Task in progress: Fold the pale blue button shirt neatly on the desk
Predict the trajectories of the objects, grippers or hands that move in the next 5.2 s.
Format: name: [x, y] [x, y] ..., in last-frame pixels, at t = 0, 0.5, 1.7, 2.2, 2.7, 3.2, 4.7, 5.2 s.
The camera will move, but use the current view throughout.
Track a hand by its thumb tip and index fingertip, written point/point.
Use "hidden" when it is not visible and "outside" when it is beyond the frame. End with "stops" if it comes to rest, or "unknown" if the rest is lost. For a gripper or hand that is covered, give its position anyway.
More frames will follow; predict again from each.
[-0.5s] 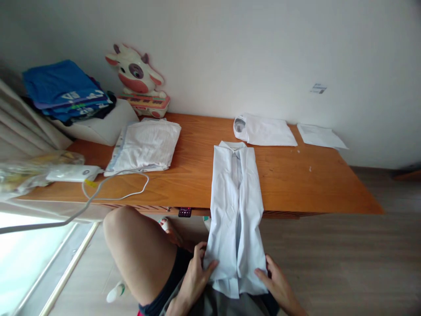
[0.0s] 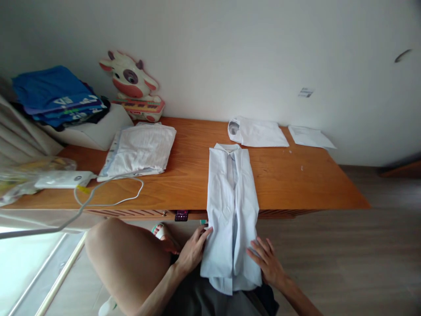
pale blue button shirt: [232, 218] [234, 218] [232, 174] [232, 176] [232, 177] [232, 177] [229, 178] [230, 180]
left hand: [201, 244]/[213, 229] [215, 257]/[228, 257] [220, 147]/[222, 149] [220, 148]/[225, 151] unknown
right hand: [263, 259]/[248, 252] [258, 253]/[252, 249] [245, 158]/[245, 152] [244, 158]/[243, 154] [246, 156]/[248, 152] [247, 155]/[250, 152] [250, 185]/[254, 174] [248, 178]/[248, 167]

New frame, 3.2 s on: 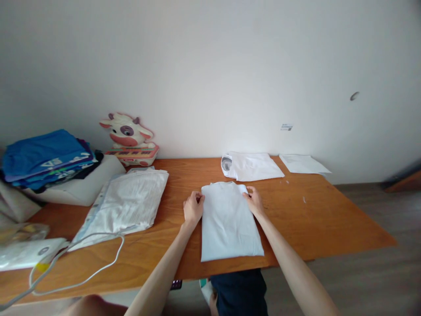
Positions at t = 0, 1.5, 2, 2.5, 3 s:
left hand: [204, 196]/[202, 196] [203, 238]/[199, 224] [205, 220]/[203, 207] [205, 219]/[202, 203] [224, 237]/[224, 219]
right hand: [243, 193]/[245, 189] [251, 233]/[254, 217] [248, 222]/[246, 207] [246, 216]/[243, 201] [225, 234]/[223, 217]

